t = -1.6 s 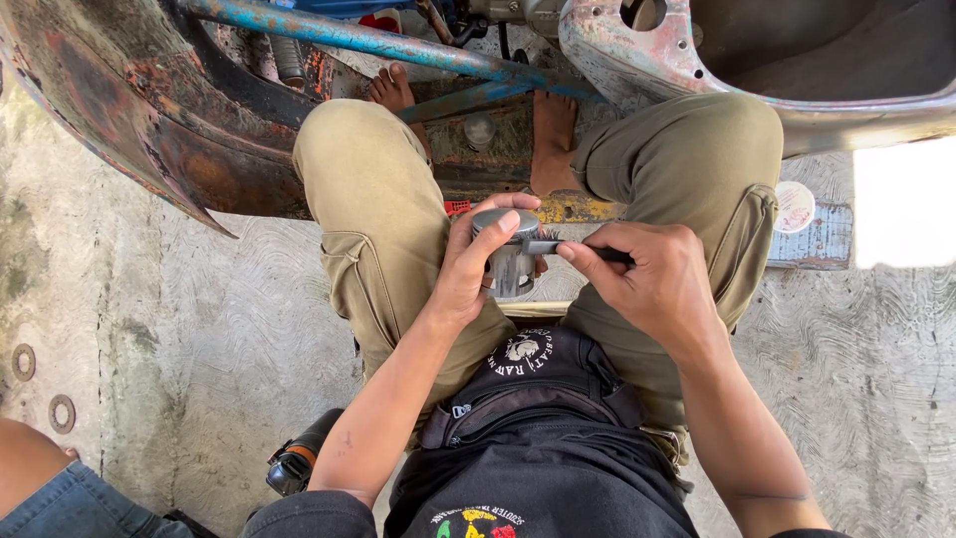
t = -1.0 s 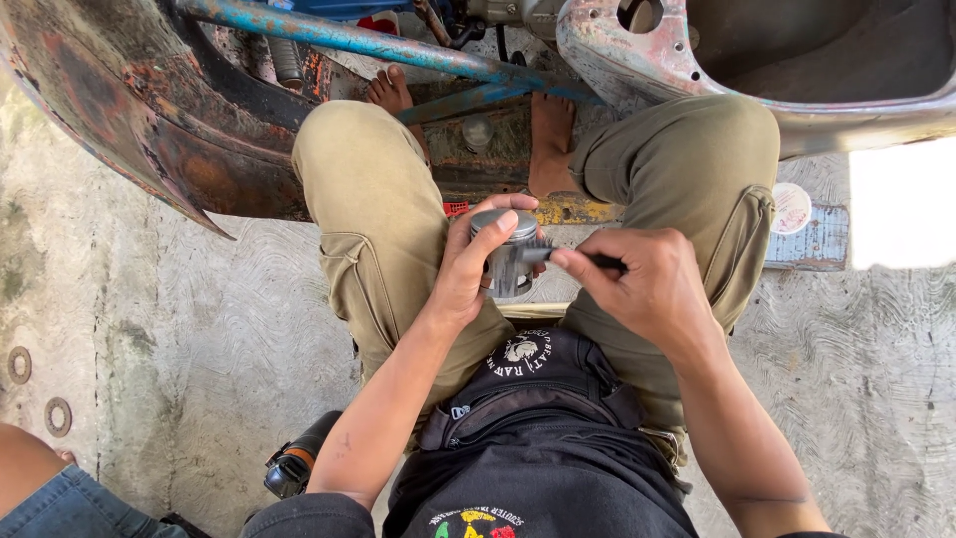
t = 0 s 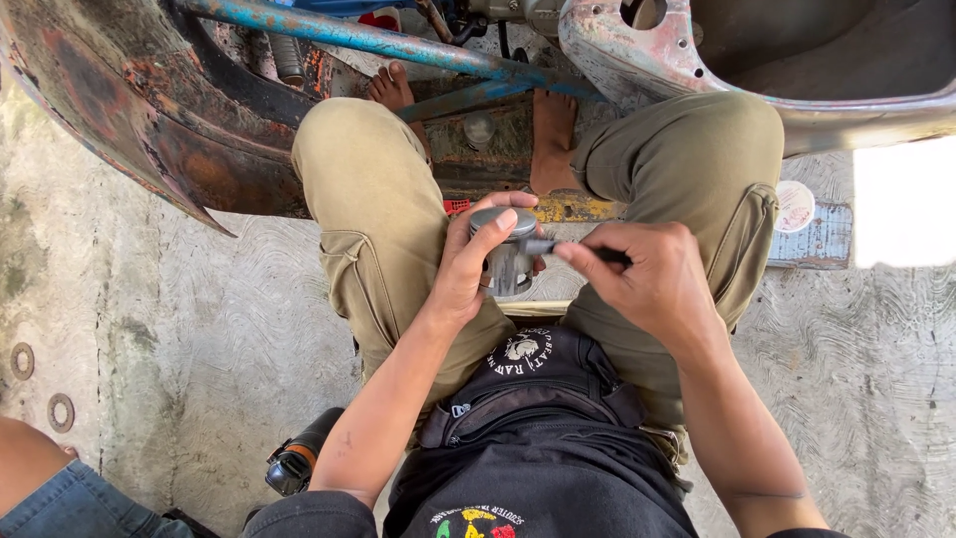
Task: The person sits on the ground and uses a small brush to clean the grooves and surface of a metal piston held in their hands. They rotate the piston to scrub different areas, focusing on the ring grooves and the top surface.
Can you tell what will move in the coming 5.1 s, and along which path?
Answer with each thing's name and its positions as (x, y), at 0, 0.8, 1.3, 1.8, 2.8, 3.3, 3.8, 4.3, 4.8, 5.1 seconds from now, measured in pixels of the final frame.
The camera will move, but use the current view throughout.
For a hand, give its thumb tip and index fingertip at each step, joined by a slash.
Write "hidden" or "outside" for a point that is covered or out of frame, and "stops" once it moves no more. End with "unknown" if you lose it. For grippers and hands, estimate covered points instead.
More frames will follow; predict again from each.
left hand: (512, 220)/(533, 206) (513, 219)/(534, 205) (509, 218)/(535, 204) (505, 219)/(533, 203) (500, 229)/(529, 200) (495, 232)/(533, 192) (493, 228)/(529, 187) (492, 233)/(531, 193) (495, 228)/(527, 189) (498, 226)/(526, 189)
right hand: (560, 247)/(579, 267) (558, 248)/(578, 265) (568, 239)/(586, 261) (568, 244)/(584, 271) (564, 239)/(567, 280) (564, 236)/(564, 278) (555, 247)/(558, 291) (561, 246)/(560, 289) stops

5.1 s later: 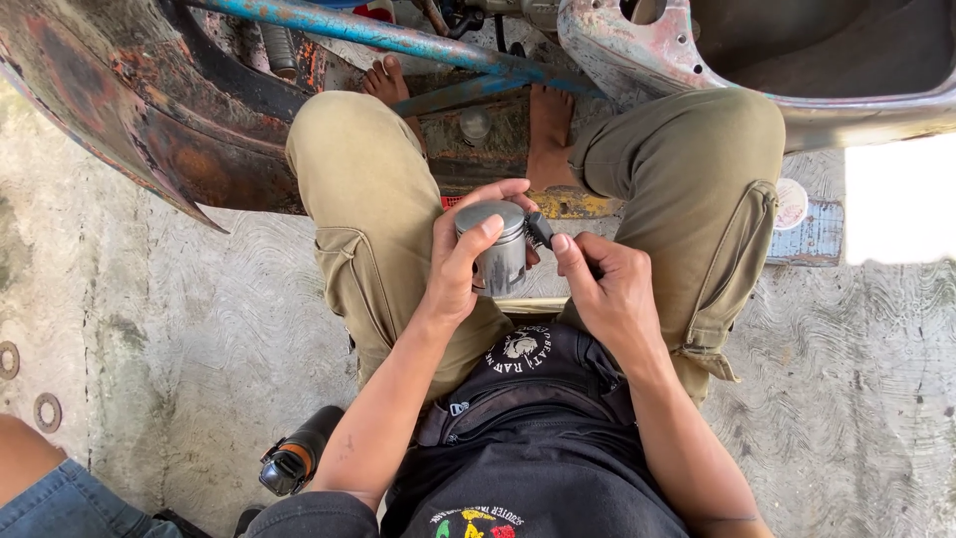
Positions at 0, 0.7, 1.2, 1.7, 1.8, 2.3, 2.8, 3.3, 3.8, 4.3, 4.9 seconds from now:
small black brush: (548, 236) (553, 241) (553, 249) (554, 250) (553, 243) (550, 244) (550, 246) (547, 251) (544, 256) (555, 256) (554, 270)
right hand: (558, 243)/(560, 281) (569, 240)/(558, 275) (553, 247)/(542, 227) (556, 250)/(544, 237) (558, 241)/(545, 228) (555, 249)/(544, 234) (554, 250)/(540, 234) (551, 259)/(541, 246) (543, 261)/(534, 250) (551, 261)/(544, 250) (547, 269)/(541, 257)

